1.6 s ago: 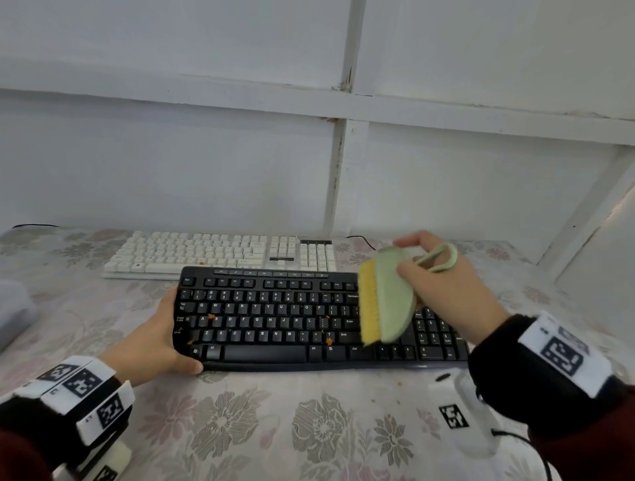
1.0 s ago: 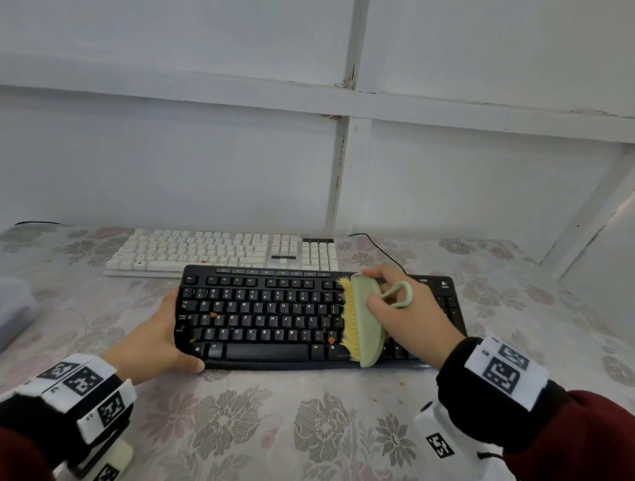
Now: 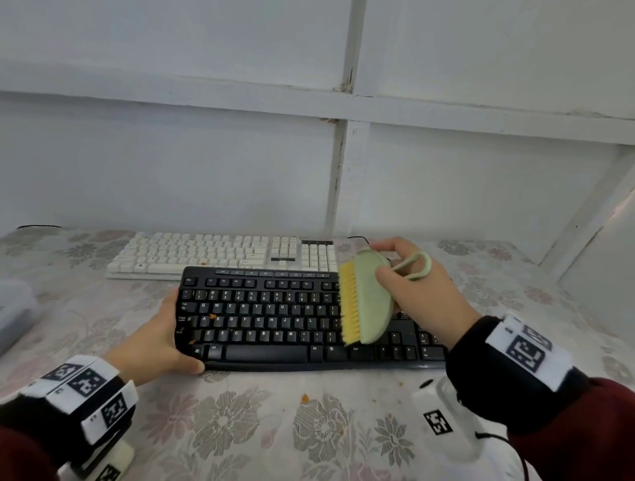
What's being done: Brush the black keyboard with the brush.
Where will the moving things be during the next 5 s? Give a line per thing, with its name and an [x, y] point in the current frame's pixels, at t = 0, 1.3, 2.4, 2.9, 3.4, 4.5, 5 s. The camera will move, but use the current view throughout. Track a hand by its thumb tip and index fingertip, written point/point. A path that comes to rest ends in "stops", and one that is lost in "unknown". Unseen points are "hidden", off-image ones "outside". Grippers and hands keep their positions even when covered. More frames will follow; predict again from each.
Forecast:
pale green brush with yellow bristles: [367, 297] [343, 343] [349, 280] [339, 291] [321, 341] [324, 327] [312, 305]
right hand: [379, 267]/[364, 247] [345, 309]/[329, 292] [360, 259]/[352, 237] [348, 261]/[335, 243] [328, 308]/[314, 294] [328, 306]/[317, 287] [321, 282]/[312, 262]

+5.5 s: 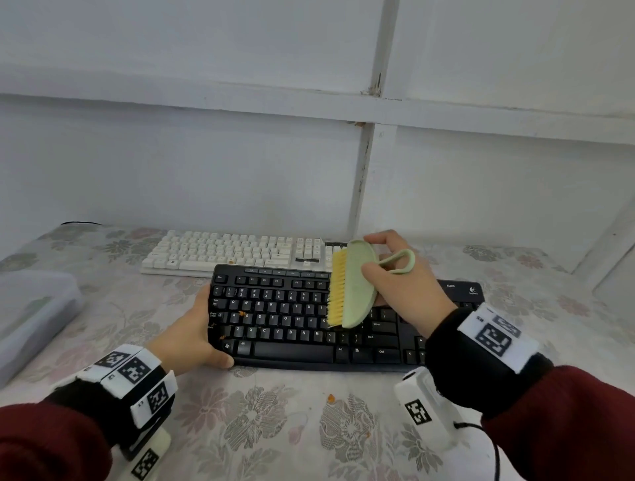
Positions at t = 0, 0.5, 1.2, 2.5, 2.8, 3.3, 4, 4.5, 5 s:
pale green brush with yellow bristles: [353, 284] [342, 324] [340, 283] [329, 305] [317, 286] [300, 344] [300, 354] [306, 284] [297, 362]
right hand: [365, 266]/[358, 243] [354, 300]/[342, 279] [351, 264]/[343, 240] [342, 280]/[331, 261] [325, 265]/[317, 243] [304, 311]/[294, 298] [304, 313]/[293, 301] [318, 253]/[312, 242] [293, 318]/[284, 309]

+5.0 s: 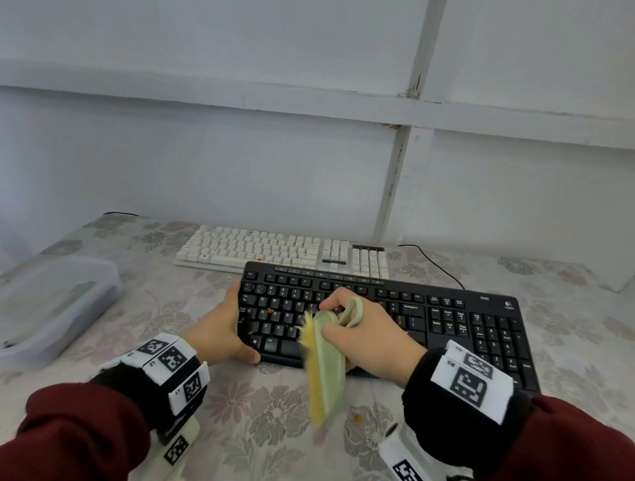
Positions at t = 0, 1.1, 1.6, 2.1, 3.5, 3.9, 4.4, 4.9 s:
pale green brush with yellow bristles: [325, 364] [320, 292] [314, 365] [303, 334] [285, 331] [293, 284] [286, 322] [275, 295]
right hand: [323, 319]/[315, 310] [330, 267]/[324, 249] [315, 323]/[303, 310] [305, 312]/[298, 290] [286, 310]/[283, 289] [300, 265]/[297, 244] [291, 295]/[285, 278] [283, 273]/[278, 253]

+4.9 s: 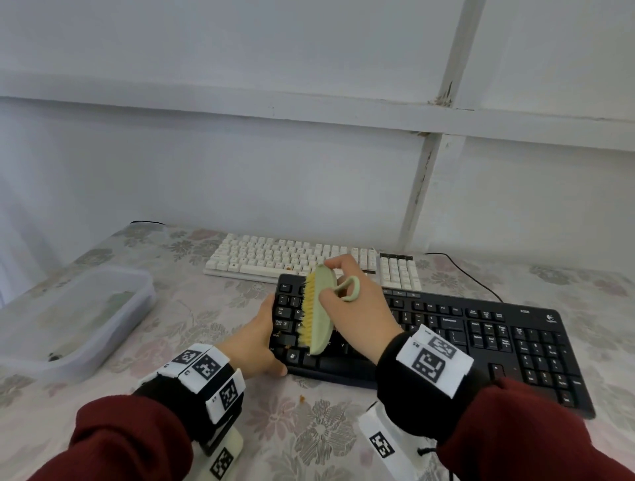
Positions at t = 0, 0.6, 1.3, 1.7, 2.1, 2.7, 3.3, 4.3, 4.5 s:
pale green brush with yellow bristles: [319, 308] [324, 292] [321, 296] [312, 290] [302, 332] [305, 341] [298, 332] [361, 272] [362, 286]
right hand: [326, 285]/[320, 265] [333, 272]/[327, 251] [331, 272]/[326, 253] [319, 272]/[314, 247] [307, 303]/[300, 284] [306, 307]/[300, 289] [303, 299]/[294, 282] [356, 257]/[352, 250] [346, 273]/[344, 270]

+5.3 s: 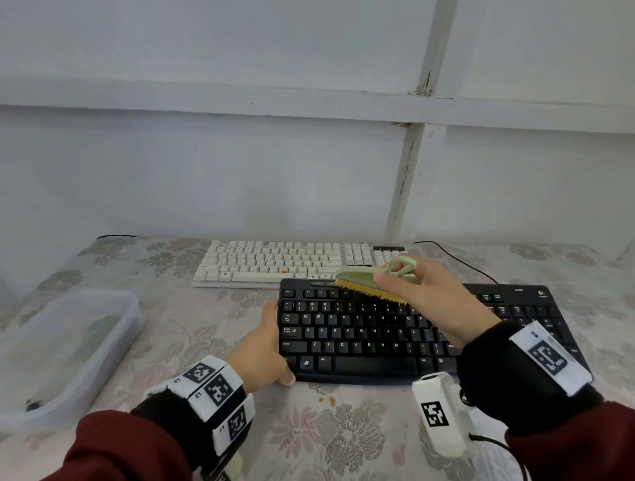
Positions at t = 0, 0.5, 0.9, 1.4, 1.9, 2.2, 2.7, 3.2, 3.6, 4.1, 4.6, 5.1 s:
pale green brush with yellow bristles: [371, 281] [359, 268] [330, 275] [305, 272] [313, 268] [361, 273] [415, 283] [467, 275] [497, 276] [313, 282] [321, 277] [334, 286]
left hand: [292, 377]/[285, 295] [293, 377]/[285, 293] [294, 377]/[285, 294] [295, 375]/[284, 284] [294, 376]/[286, 283] [293, 375]/[286, 284] [292, 377]/[283, 283] [293, 375]/[287, 280] [294, 375]/[294, 275] [295, 377]/[289, 286] [293, 375]/[287, 281] [295, 377]/[290, 281]
right hand: [372, 273]/[377, 277] [361, 263]/[359, 266] [333, 254]/[332, 264] [311, 251]/[310, 262] [322, 250]/[323, 261] [367, 255]/[366, 262] [425, 269]/[425, 273] [478, 261]/[478, 269] [508, 260]/[512, 267] [311, 269]/[312, 274] [322, 264]/[321, 268] [337, 276]/[334, 282]

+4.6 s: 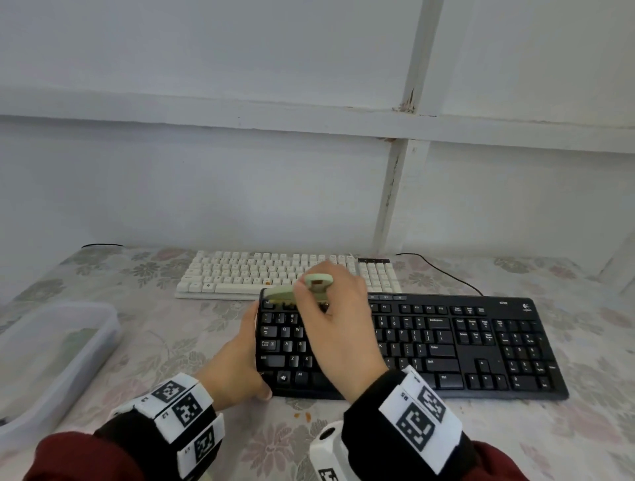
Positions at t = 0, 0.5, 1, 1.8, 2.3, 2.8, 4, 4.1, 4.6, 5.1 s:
pale green brush with yellow bristles: [294, 294] [308, 302] [364, 303] [454, 306] [482, 310] [557, 308] [296, 321] [312, 320] [341, 323] [368, 326]
right hand: [295, 280]/[293, 284] [310, 292]/[308, 298] [373, 296]/[371, 300] [468, 300]/[470, 306] [499, 300]/[503, 308] [578, 295]/[579, 299] [301, 322]/[291, 321] [320, 322]/[308, 321] [338, 320]/[336, 332] [371, 323]/[371, 326]

